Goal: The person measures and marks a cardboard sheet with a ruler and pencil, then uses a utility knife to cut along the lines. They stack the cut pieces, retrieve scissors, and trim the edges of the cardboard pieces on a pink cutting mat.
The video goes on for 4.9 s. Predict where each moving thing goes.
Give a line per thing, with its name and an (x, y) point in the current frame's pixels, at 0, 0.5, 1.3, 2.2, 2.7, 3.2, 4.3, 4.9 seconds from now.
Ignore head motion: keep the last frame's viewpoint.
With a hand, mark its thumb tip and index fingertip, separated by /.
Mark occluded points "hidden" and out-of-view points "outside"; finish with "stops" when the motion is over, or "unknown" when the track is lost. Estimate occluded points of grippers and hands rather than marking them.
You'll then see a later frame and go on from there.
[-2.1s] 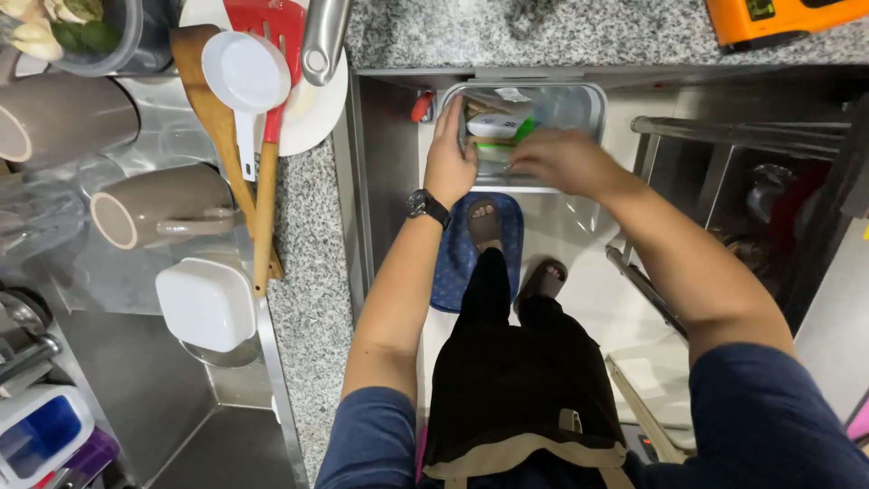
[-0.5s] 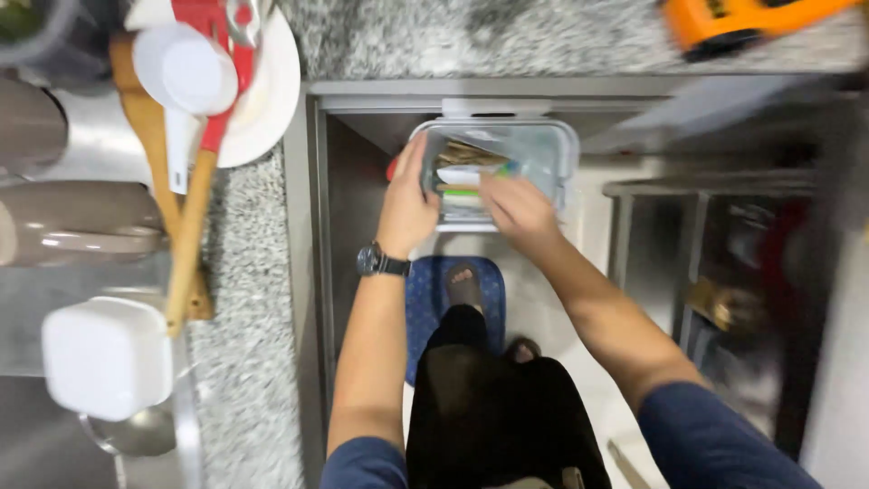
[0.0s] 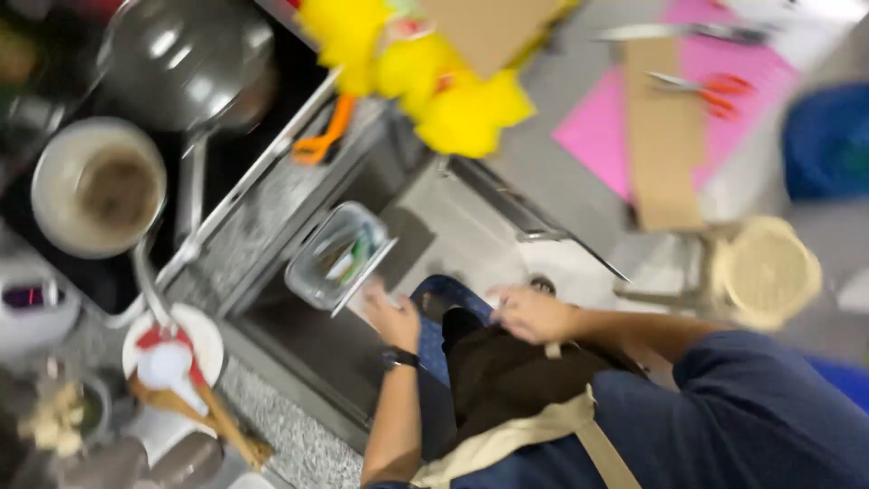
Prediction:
brown cardboard piece: (664, 132) (664, 132) (664, 132) (655, 130) (635, 172) (654, 152) (685, 131) (678, 128)
orange-handled scissors: (706, 90) (706, 90) (706, 90) (745, 93) (750, 62) (766, 50) (782, 38) (782, 38)
black and silver utility knife: (726, 33) (726, 33) (726, 33) (726, 33) (726, 33) (726, 33) (757, 12) outside
left hand: (401, 294)/(379, 283) (605, 268)/(594, 266) (620, 218)/(612, 218) (600, 219)/(580, 225) (577, 272)/(558, 285) (658, 176)/(604, 148) (675, 138)/(623, 158) (667, 138)/(623, 148)
right hand: (504, 324)/(493, 318) (726, 259)/(729, 253) (757, 141)/(761, 128) (773, 100)/(736, 90) (770, 74)/(751, 55) (781, 53)/(766, 37) (745, 31)/(748, 14) (762, 28)/(762, 12)

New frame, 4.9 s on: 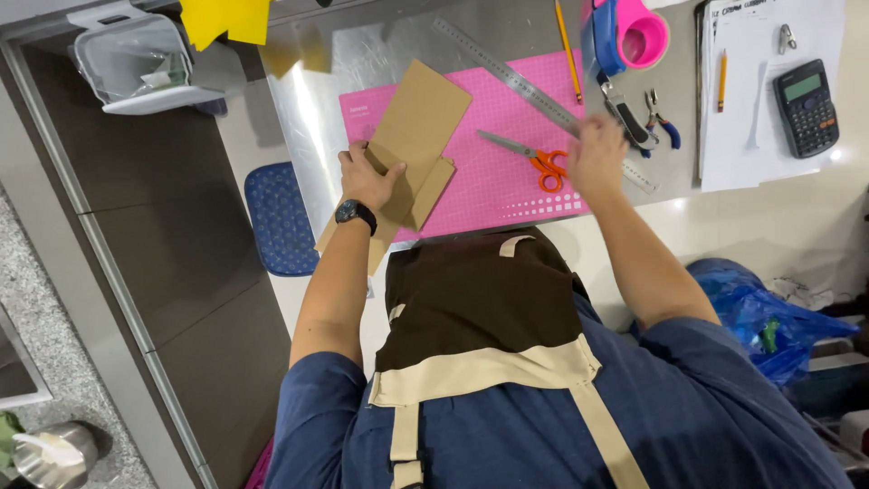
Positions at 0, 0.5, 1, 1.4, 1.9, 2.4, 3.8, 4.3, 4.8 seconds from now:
brown cardboard piece: (398, 163) (413, 164) (399, 188) (396, 188) (397, 186) (396, 185) (403, 185) stops
orange-handled scissors: (534, 158) (534, 158) (534, 158) (531, 155) (533, 151) (696, 98) (674, 104) stops
steel ruler: (543, 103) (543, 103) (543, 103) (543, 103) (543, 103) (543, 103) (524, 179) (514, 179) (513, 177)
long yellow pencil: (568, 49) (568, 49) (581, 17) (552, 171) (548, 171) (703, 123) (553, 210) (543, 216) (539, 219)
left hand: (405, 168)/(365, 147) (417, 166)/(381, 143) (401, 193)/(372, 159) (435, 163)/(397, 121) (440, 169)/(405, 124) (440, 167)/(405, 123) (433, 131)/(392, 103) (445, 128)/(410, 105) (442, 125)/(410, 102)
right hand: (569, 140)/(576, 126) (567, 72)/(560, 40) (575, 63)/(561, 47) (533, 166)/(546, 161) (534, 164)/(547, 162) (684, 118)/(703, 117) (535, 195)/(554, 201) (530, 202)/(541, 213) (535, 201)/(539, 212)

